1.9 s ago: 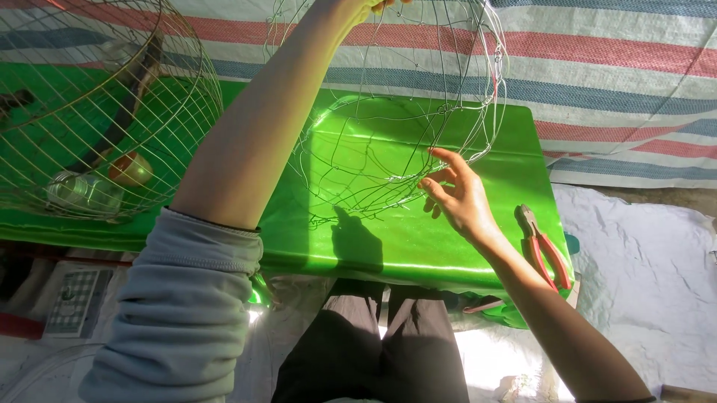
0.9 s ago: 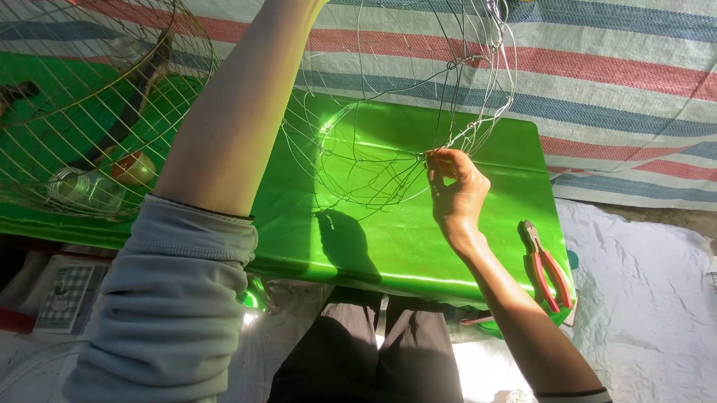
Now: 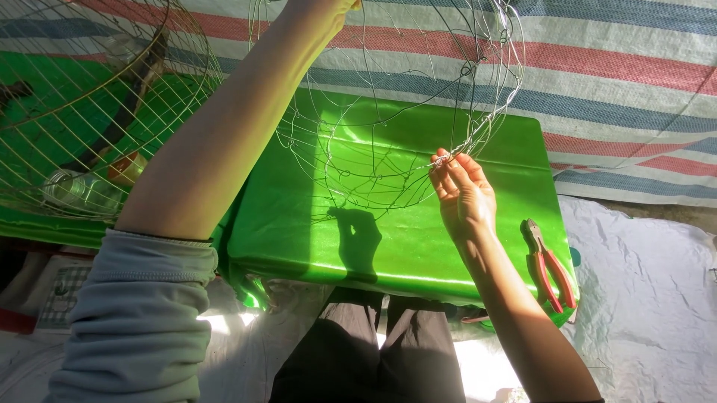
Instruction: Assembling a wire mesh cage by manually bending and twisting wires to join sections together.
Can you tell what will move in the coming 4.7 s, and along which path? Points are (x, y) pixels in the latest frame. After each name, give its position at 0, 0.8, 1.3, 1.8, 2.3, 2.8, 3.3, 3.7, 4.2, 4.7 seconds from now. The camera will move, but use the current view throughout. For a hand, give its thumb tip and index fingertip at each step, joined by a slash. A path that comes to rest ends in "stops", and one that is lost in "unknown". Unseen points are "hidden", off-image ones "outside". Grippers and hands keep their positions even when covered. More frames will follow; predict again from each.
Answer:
unfinished silver wire cage frame: (392, 81) (402, 94) (406, 92) (408, 89) (386, 84) (383, 97) (377, 91) (372, 82) (381, 83) (381, 85)
right hand: (448, 162)/(459, 157) (457, 182)/(462, 181) (458, 187)/(457, 189) (451, 185)/(442, 179) (397, 184)/(385, 160) (427, 237)/(409, 223) (526, 39)/(518, 31) outside (464, 10)/outside (455, 32)/(459, 9)

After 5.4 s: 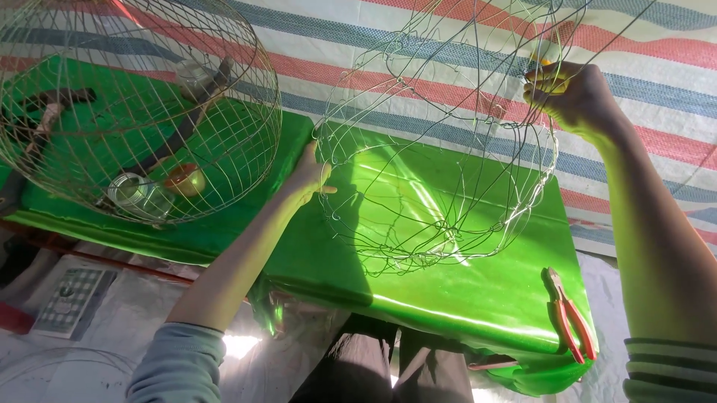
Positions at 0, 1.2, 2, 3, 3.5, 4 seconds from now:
unfinished silver wire cage frame: (435, 134) (455, 137) (459, 139) (450, 156) (446, 164) (445, 161)
left hand: (327, 174)/(316, 140) (347, 136)/(337, 118) (436, 72)/(417, 31) unknown
right hand: (525, 98)/(529, 78) (536, 106)/(547, 93) (539, 105)/(553, 99) (601, 137)/(606, 130) unknown

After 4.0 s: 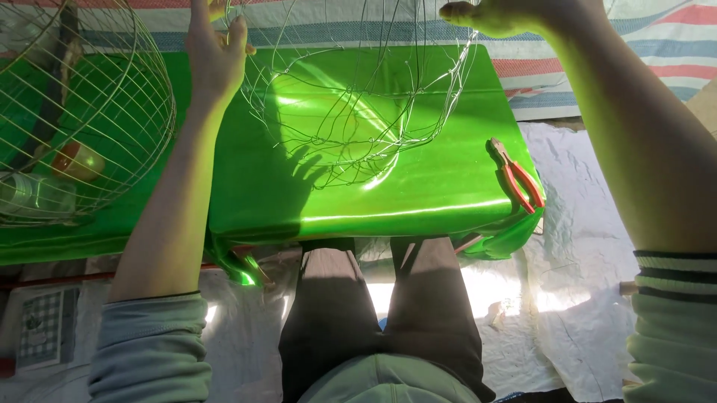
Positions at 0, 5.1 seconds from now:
unfinished silver wire cage frame: (356, 56) (344, 40)
left hand: (239, 14)/outside (238, 41)/(256, 60)
right hand: (436, 9)/outside (417, 26)/outside

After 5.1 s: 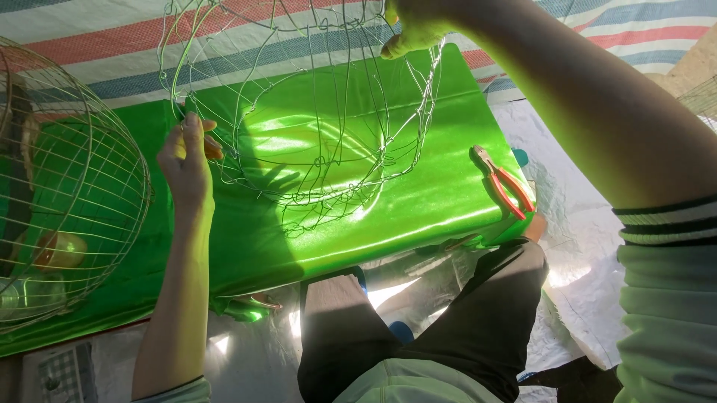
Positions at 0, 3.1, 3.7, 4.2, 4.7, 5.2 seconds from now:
unfinished silver wire cage frame: (305, 90) (316, 64) (311, 65) (307, 58) (304, 64) (291, 73)
left hand: (190, 120)/(215, 129) (194, 99)/(170, 74) (185, 110)/(167, 73) (182, 118)/(166, 82) (167, 123)/(146, 92) (153, 117)/(147, 96)
right hand: (380, 59)/(389, 19) outside outside (386, 3)/outside outside (376, 2)/outside

